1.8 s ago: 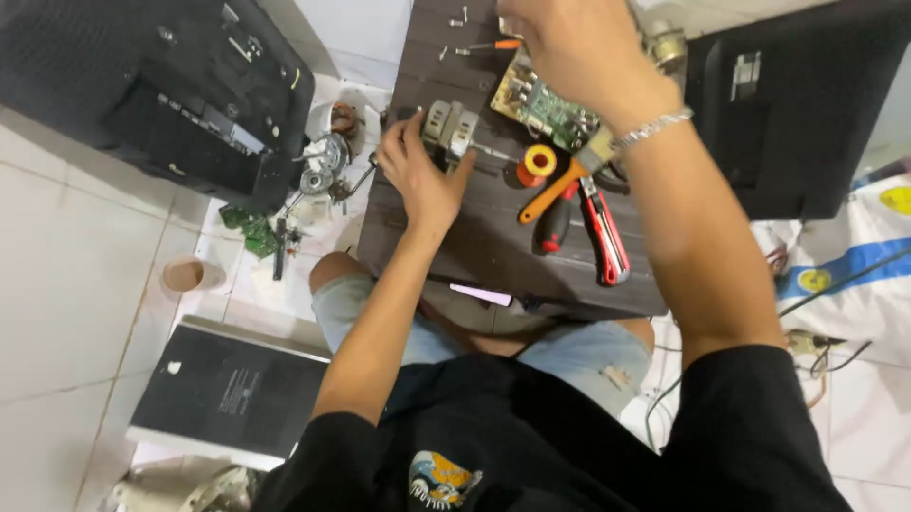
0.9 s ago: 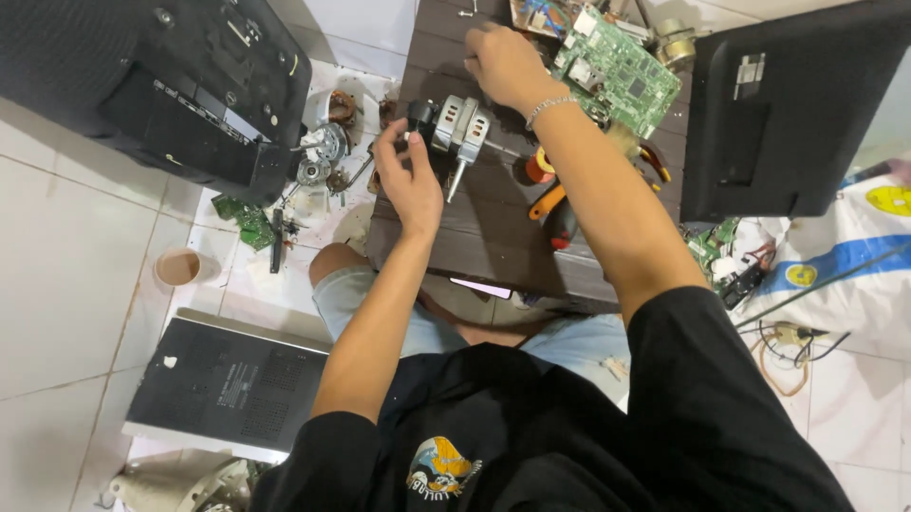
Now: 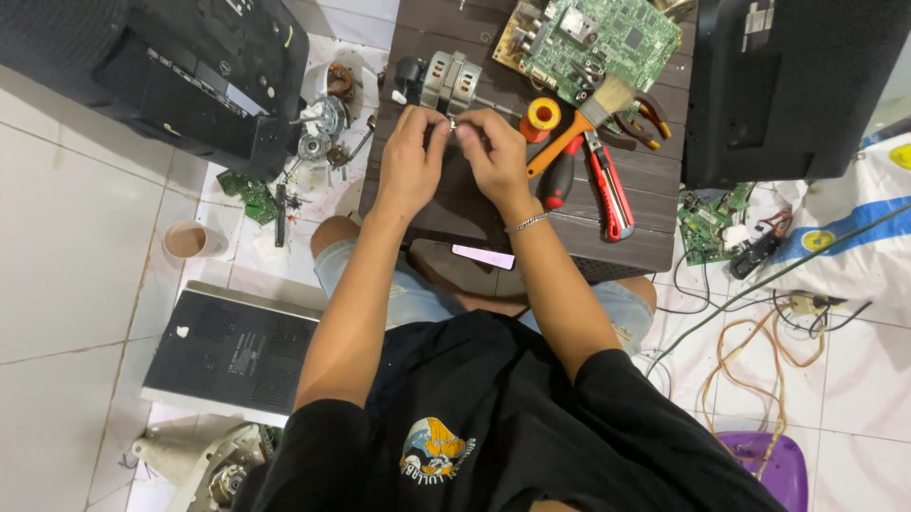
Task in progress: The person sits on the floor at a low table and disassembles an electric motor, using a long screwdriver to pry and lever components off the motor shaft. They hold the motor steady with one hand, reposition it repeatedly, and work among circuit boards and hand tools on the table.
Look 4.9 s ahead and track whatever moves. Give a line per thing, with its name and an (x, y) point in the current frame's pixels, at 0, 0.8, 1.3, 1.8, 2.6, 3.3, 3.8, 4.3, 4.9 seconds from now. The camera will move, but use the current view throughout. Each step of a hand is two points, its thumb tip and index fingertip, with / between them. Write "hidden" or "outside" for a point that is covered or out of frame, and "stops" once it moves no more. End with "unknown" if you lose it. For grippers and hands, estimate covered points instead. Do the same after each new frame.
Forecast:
silver electric motor: (443, 81) (443, 81) (443, 81) (443, 81) (443, 81) (443, 81) (445, 76) (437, 59) (448, 62)
pliers with dark red handles: (623, 128) (623, 128) (623, 128) (623, 128) (623, 128) (623, 128) (623, 128) (633, 112) (688, 56)
small silver screw: (453, 125) hidden hidden hidden hidden hidden (494, 158) stops
left hand: (445, 125)/(443, 126) (447, 126)/(446, 134) (444, 114)/(441, 151) (445, 120)/(439, 153) (441, 120)/(447, 152) (462, 128)/(460, 155) (485, 80)/(438, 15) (434, 35)/(425, 43) (426, 42)/(439, 44)
right hand: (462, 130)/(457, 124) (458, 134)/(451, 128) (458, 133)/(452, 134) (460, 130)/(452, 140) (461, 132)/(449, 135) (472, 145)/(468, 141) (530, 143)/(530, 132) (627, 127)/(643, 86) (683, 90)/(721, 36)

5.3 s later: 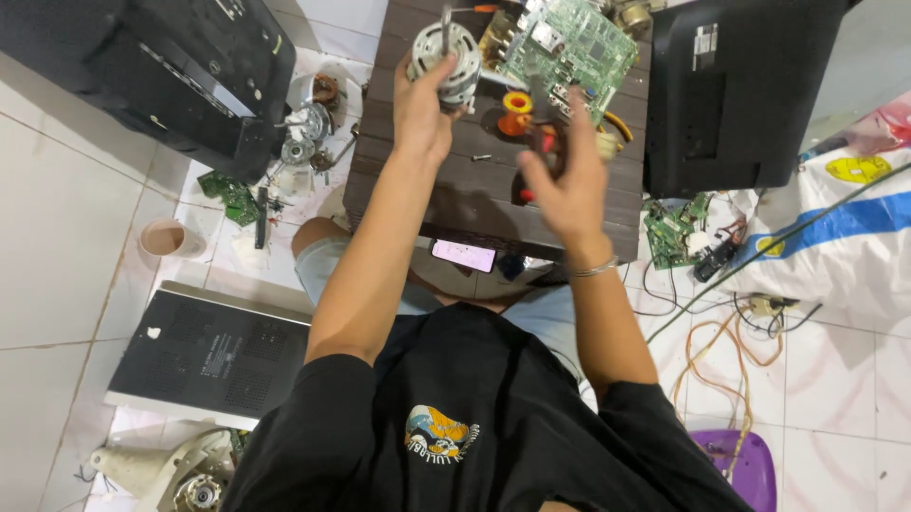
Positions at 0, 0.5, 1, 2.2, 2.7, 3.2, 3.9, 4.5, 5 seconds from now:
silver electric motor: (446, 64) (454, 68) (443, 76) (507, 94) (513, 102) (519, 108) (533, 119) (497, 117) (442, 132)
pliers with dark red handles: (549, 125) (523, 106) (609, 107) (591, 144) stops
left hand: (448, 62)/(426, 44) (438, 61)/(429, 54) (404, 66)/(435, 65) (447, 75)/(470, 41) (483, 63)/(489, 43) (500, 77)/(489, 52) (523, 113)/(510, 54) (469, 104)/(474, 83) (418, 95)/(441, 109)
right hand: (526, 158)/(573, 91) (499, 136)/(524, 69) (579, 127)/(629, 70) (549, 117)/(523, 97) (505, 149)/(551, 66) (518, 150)/(546, 79) (542, 166)/(564, 86) (527, 111)/(527, 81) (494, 170)/(485, 156)

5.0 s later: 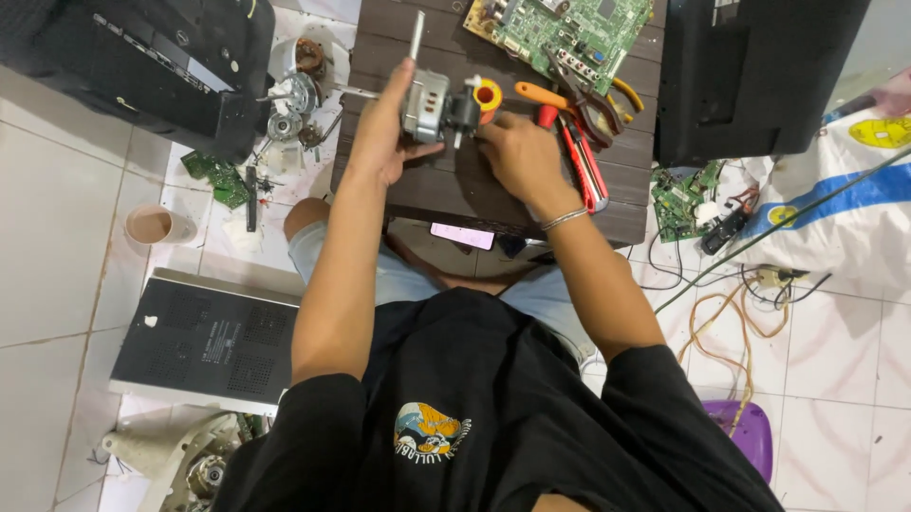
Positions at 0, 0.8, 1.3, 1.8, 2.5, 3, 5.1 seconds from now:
silver electric motor: (433, 108) (443, 107) (441, 124) (429, 124) (432, 132) (434, 130) (420, 130)
left hand: (405, 68)/(432, 82) (418, 79)/(394, 102) (420, 106)/(402, 114) (435, 88)/(417, 77) (417, 85)/(415, 82) (408, 86)/(402, 78) (407, 105)/(397, 106)
right hand: (491, 147)/(482, 131) (495, 111)/(501, 105) unknown

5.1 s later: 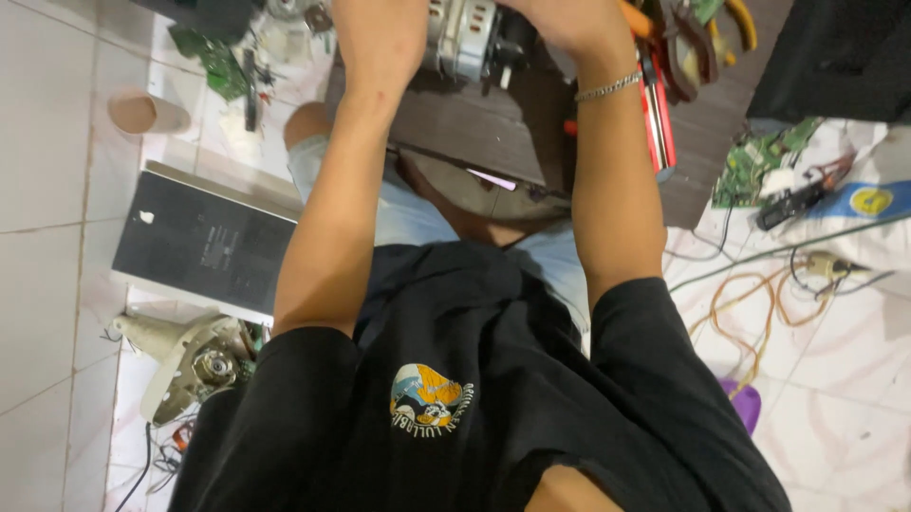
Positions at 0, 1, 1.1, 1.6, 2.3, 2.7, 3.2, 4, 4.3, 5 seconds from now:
silver electric motor: (461, 37) (471, 51) (472, 50) (471, 29) (476, 30) (477, 32) stops
long screwdriver with red and black handle: (571, 127) (571, 127) (571, 127) (571, 127) (571, 127) (602, 101) (551, 148) (601, 152) (606, 149) (641, 121)
paintbrush with orange handle: (636, 20) (636, 20) (636, 20) (636, 20) (623, 31) (613, 145) stops
orange solder spool: (551, 24) (551, 24) (551, 24) (551, 24) (551, 24) (551, 24) (551, 24) outside stops
left hand: outside (449, 2)/outside (450, 1)/outside (498, 34)/outside (499, 33)/outside (502, 35)/outside (501, 36)/outside (502, 39)/outside stops
right hand: outside (492, 5)/outside (494, 6)/outside (501, 9)/outside (625, 50)/(626, 31) (555, 148)/(566, 124) (528, 262)/(554, 168) (629, 268)/(617, 253) (654, 239)/(649, 200) (699, 184)/(726, 164)

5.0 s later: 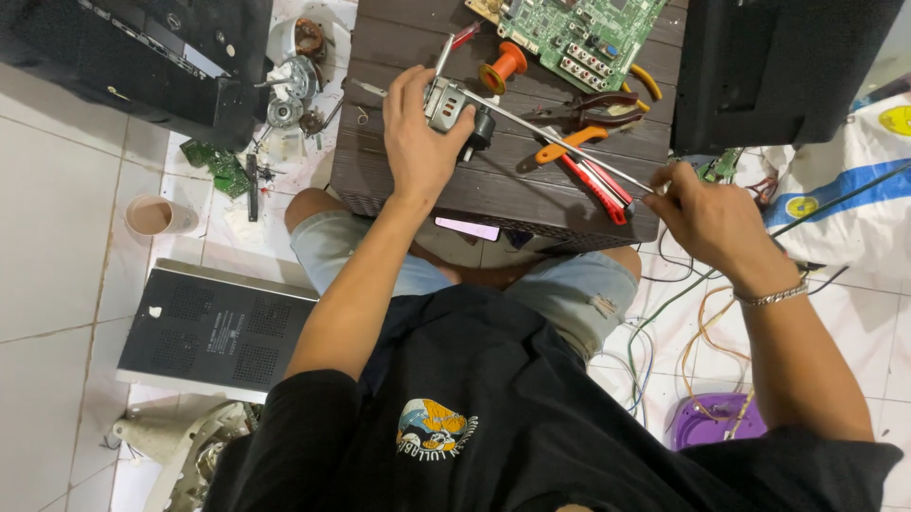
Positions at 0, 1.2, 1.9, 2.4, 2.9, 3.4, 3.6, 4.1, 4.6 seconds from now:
long screwdriver with red and black handle: (584, 154) (612, 137) (623, 139) (628, 149) (639, 122) (644, 134) (649, 115) (639, 156) (677, 281)
right hand: (649, 200)/(666, 181) (585, 138)/(592, 125) (565, 123)/(571, 117) (542, 115)/(554, 115) (522, 94)/(539, 105) (501, 98)/(507, 85) (494, 90)/(509, 96) (477, 90)/(492, 99) (802, 194)/(784, 184)

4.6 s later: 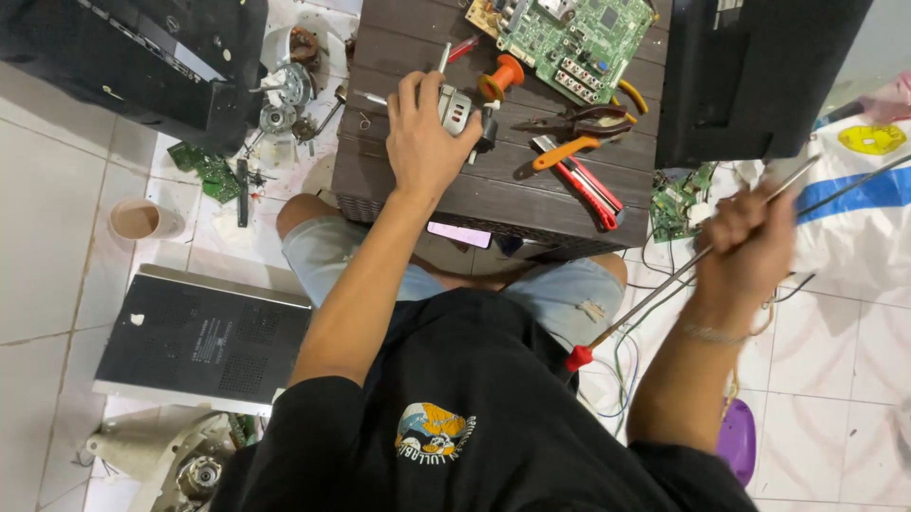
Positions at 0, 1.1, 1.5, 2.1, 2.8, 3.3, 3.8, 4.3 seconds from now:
silver electric motor: (455, 112) (437, 76) stops
long screwdriver with red and black handle: (676, 277) (565, 189) (574, 185) (575, 183) (579, 190) (576, 190) (575, 185) (571, 181)
left hand: (473, 118)/(440, 77) (454, 77)/(439, 42) (454, 77)/(435, 39) (457, 80)/(438, 40) (456, 83)/(439, 38) (445, 62)/(440, 39) (440, 48)/(440, 41) (439, 51)/(440, 38)
right hand: (791, 194)/(774, 185) (641, 316)/(648, 270) (666, 313)/(670, 261) (671, 312)/(670, 261) (657, 313)/(659, 262) (658, 316)/(663, 267) (655, 315)/(658, 268) (683, 261)/(653, 265)

